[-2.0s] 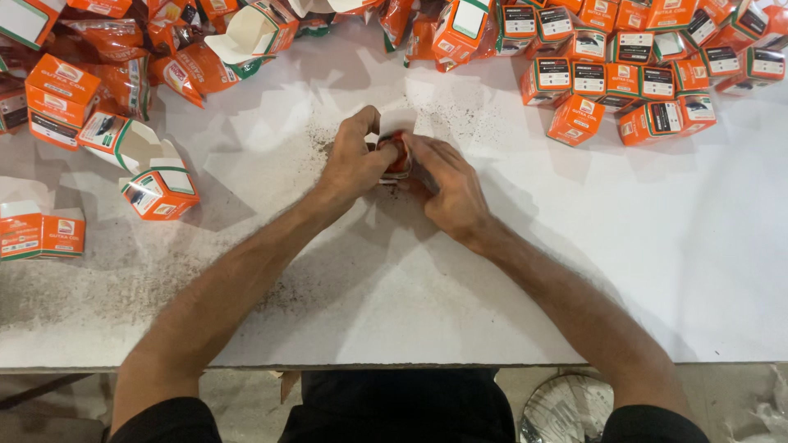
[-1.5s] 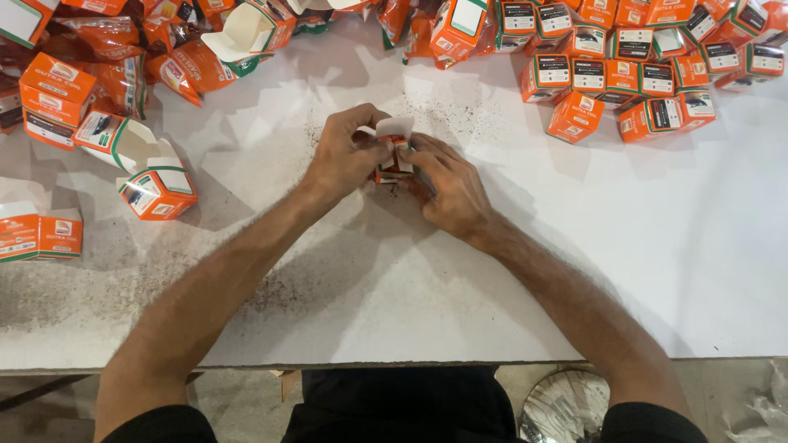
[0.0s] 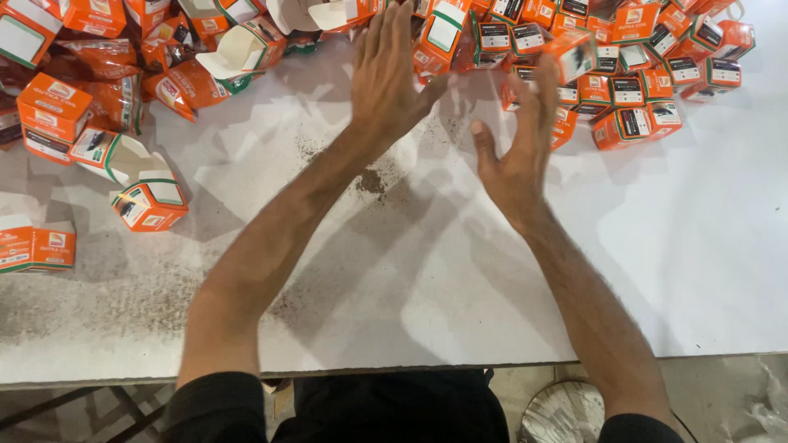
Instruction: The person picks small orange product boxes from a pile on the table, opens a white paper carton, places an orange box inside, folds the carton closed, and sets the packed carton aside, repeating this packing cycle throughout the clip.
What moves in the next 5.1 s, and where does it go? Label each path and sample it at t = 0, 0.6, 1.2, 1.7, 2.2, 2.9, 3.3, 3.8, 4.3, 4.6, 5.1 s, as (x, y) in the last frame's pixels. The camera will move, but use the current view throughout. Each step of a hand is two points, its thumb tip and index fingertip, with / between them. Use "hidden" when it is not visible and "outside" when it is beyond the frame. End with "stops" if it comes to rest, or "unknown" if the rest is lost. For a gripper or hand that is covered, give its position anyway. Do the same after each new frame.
orange paper carton: (570, 55) (594, 37) stops
orange paper carton: (440, 39) (451, 121) (408, 173) (406, 173) (389, 167) (380, 170) (383, 168) (386, 176) (486, 68) stops
orange plastic product pouch: hidden (442, 52) (373, 167) (392, 162) (386, 157) (382, 160) hidden hidden hidden hidden hidden
orange paper carton: (244, 50) (244, 50) (244, 50) (244, 50) (244, 50) (244, 50) (244, 50) (244, 50) (272, 46) (397, 158) (389, 174)
orange plastic product pouch: hidden hidden hidden hidden hidden hidden hidden hidden hidden (231, 59) (309, 117)
left hand: (440, 74)/(405, 14) (407, 78)/(427, 44) (367, 182)/(361, 168) (397, 174)/(390, 157) (389, 160)/(374, 143) (379, 159)/(380, 158) (387, 190)/(386, 166) (378, 192)/(389, 176) (274, 64)/(267, 21) (312, 125)/(335, 79) (308, 136)/(305, 98)
right hand: (479, 117)/(515, 73) (454, 149)/(481, 98) (394, 195)/(394, 150) (397, 198)/(401, 145) (395, 197)/(407, 143) (396, 195)/(389, 154) (402, 197)/(413, 159) (401, 195)/(402, 184) (410, 166)/(443, 109) (389, 186)/(398, 140) (384, 204)/(386, 168)

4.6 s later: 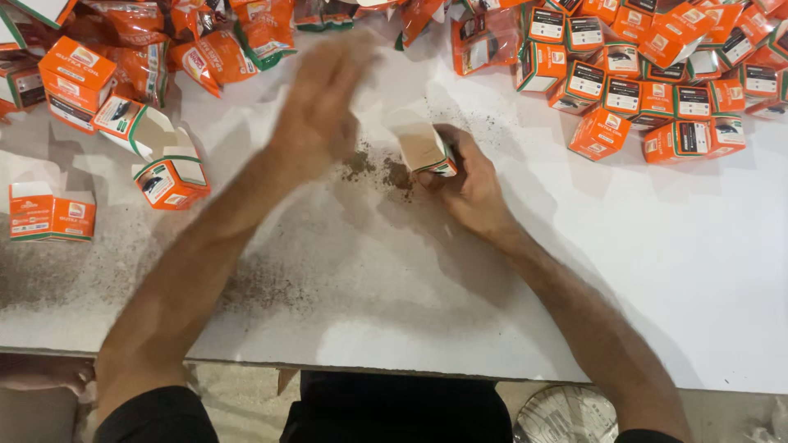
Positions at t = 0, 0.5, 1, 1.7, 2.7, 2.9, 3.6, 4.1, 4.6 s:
orange paper carton: (430, 151) (420, 169) (423, 174) (410, 163) (413, 169) (414, 171) hidden hidden hidden
orange plastic product pouch: (265, 31) (342, 100) (411, 182) (405, 155) hidden hidden hidden hidden hidden
orange paper carton: hidden hidden hidden hidden hidden hidden hidden (555, 119) (480, 135)
orange plastic product pouch: (485, 43) (485, 43) (485, 43) (485, 43) (485, 43) (485, 43) (485, 43) (485, 43) (445, 66)
left hand: (343, 109)/(372, 61) (337, 119)/(338, 78) (408, 185)/(414, 164) (398, 166)/(409, 151) (408, 181)/(409, 166) (411, 196)/(412, 179) unknown
right hand: (417, 180)/(431, 132) (411, 199)/(416, 161) (419, 199)/(421, 154) (422, 194)/(414, 161) (424, 197)/(440, 158) (426, 199)/(438, 155) (553, 90)/(589, 39) (555, 112)/(576, 87) (475, 151)/(489, 119)

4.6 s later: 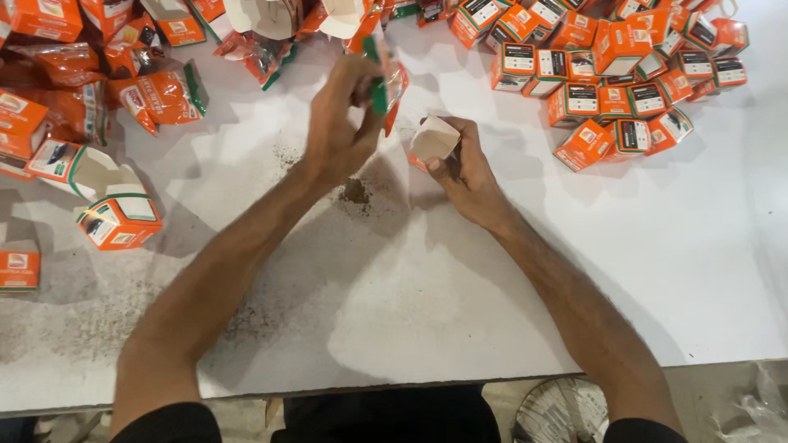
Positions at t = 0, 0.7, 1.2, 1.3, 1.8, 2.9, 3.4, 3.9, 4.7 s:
orange paper carton: (433, 143) (395, 167) (381, 170) (381, 176) (383, 172) (380, 173) (501, 100) stops
orange plastic product pouch: (385, 80) (386, 176) (381, 175) (380, 178) (378, 174) hidden hidden hidden hidden
orange paper carton: (119, 220) (119, 220) (119, 220) (119, 220) (119, 220) (119, 220) (292, 208) (363, 159) (380, 182)
orange plastic product pouch: (160, 98) (160, 98) (160, 98) (160, 98) (160, 98) (160, 98) (160, 98) (193, 99) (360, 155)
orange paper carton: (68, 166) (68, 166) (68, 166) (68, 166) (68, 166) (68, 166) (250, 125) (279, 113) (279, 113)
left hand: (385, 107)/(381, 79) (383, 191)/(383, 173) (372, 172)/(362, 148) (376, 167)/(372, 161) (360, 164)/(373, 160) (356, 218)/(371, 184) (292, 224)/(278, 191) (218, 116)/(202, 90) (370, 176)/(363, 157)
right hand: (429, 159)/(440, 126) (390, 206)/(381, 146) (389, 202)/(406, 144) (401, 204)/(390, 164) (405, 200)/(390, 168) (408, 198)/(396, 186) (347, 219)/(353, 154) (364, 179)/(372, 133) (377, 182)/(361, 137)

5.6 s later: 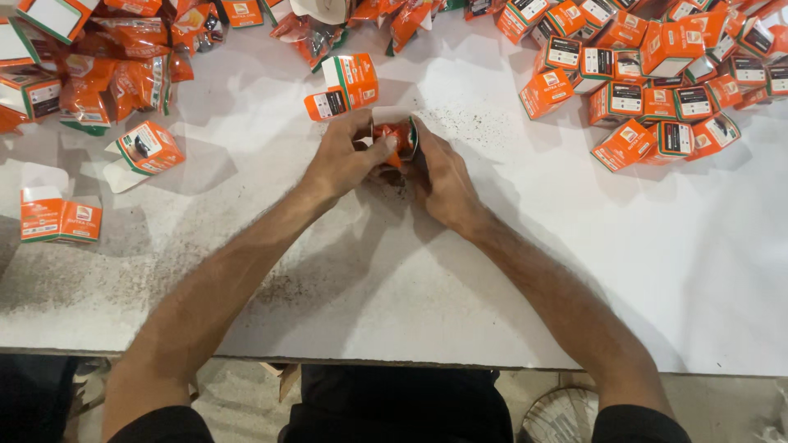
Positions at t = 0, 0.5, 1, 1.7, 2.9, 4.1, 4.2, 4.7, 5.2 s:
orange paper carton: (396, 148) (391, 143) (396, 148) (401, 157) (524, 44) stops
orange paper carton: (346, 86) (346, 86) (346, 86) (346, 86) (434, 112) (427, 170) (418, 157) (407, 153) (394, 141)
orange plastic product pouch: (309, 37) (309, 37) (309, 37) (309, 37) (309, 37) (417, 149) (400, 135) (395, 147) (397, 144)
left hand: (398, 139)/(398, 126) (394, 142)/(393, 123) (390, 138)/(379, 140) (401, 171)/(401, 143) (359, 113)/(378, 66) (401, 162)/(397, 162) (396, 154)/(396, 148) (391, 160)/(393, 132) (393, 136)/(383, 122)
right hand: (414, 171)/(417, 112) (411, 171)/(406, 129) (409, 177)/(408, 125) (409, 176)/(424, 134) (442, 129)/(445, 94) (393, 171)/(426, 128) (393, 176)/(421, 127) (404, 172)/(403, 126) (401, 173)/(418, 117)

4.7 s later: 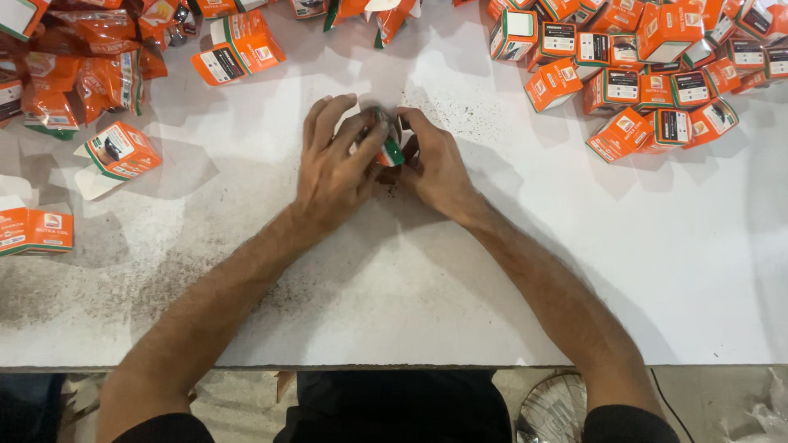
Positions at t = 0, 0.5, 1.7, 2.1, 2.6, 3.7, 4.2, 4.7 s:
orange paper carton: (396, 148) (383, 135) (387, 140) (390, 141) (523, 65) stops
orange paper carton: (383, 5) (383, 5) (383, 5) (383, 5) (421, 1) (402, 147) (399, 155) (382, 154)
orange plastic product pouch: (393, 23) (393, 23) (393, 23) (393, 23) hidden (399, 144) (391, 132) (385, 138)
left hand: (380, 156)/(381, 126) (382, 130)/(371, 115) (378, 153)/(386, 133) (372, 166)/(381, 156) (438, 22)/outside (388, 171)/(388, 143) (384, 136)/(374, 120) (365, 134)/(367, 134)
right hand: (394, 167)/(392, 119) (391, 168)/(407, 109) (397, 164)/(401, 124) (398, 159)/(395, 146) (432, 121)/(480, 67) (389, 177)/(398, 129) (396, 179)/(400, 121) (392, 177)/(388, 142)

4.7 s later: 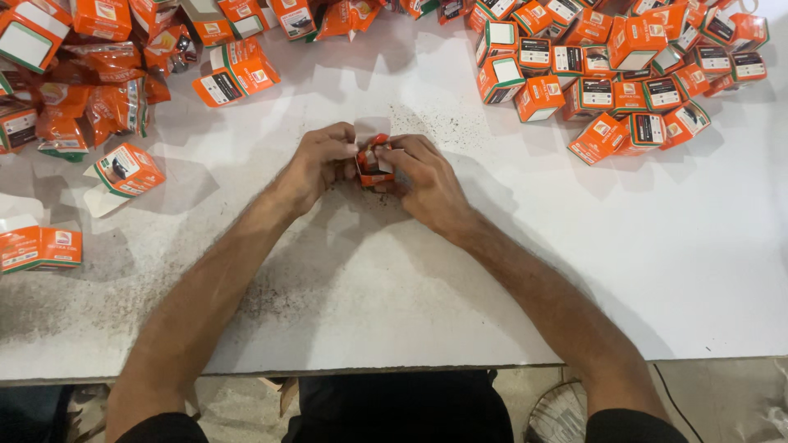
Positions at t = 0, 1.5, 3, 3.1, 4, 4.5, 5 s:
orange paper carton: (374, 165) (463, 69) (450, 34) stops
orange paper carton: hidden hidden (413, 153) (416, 155) (391, 151) (385, 145) (382, 148)
orange plastic product pouch: (347, 18) (347, 18) (386, 152) (386, 149) (387, 138) (384, 133) hidden
left hand: (358, 147)/(360, 147) (345, 62)/(321, 41) (388, 172)/(374, 160) (379, 164)/(376, 146) (386, 140)/(376, 128) (380, 138)/(384, 128) (382, 132)/(390, 123)
right hand: (385, 186)/(379, 153) (411, 131)/(444, 77) (391, 177)/(398, 136) (390, 179)/(397, 138) (390, 179)/(401, 133) (404, 173)/(398, 126) (396, 167)/(392, 135)

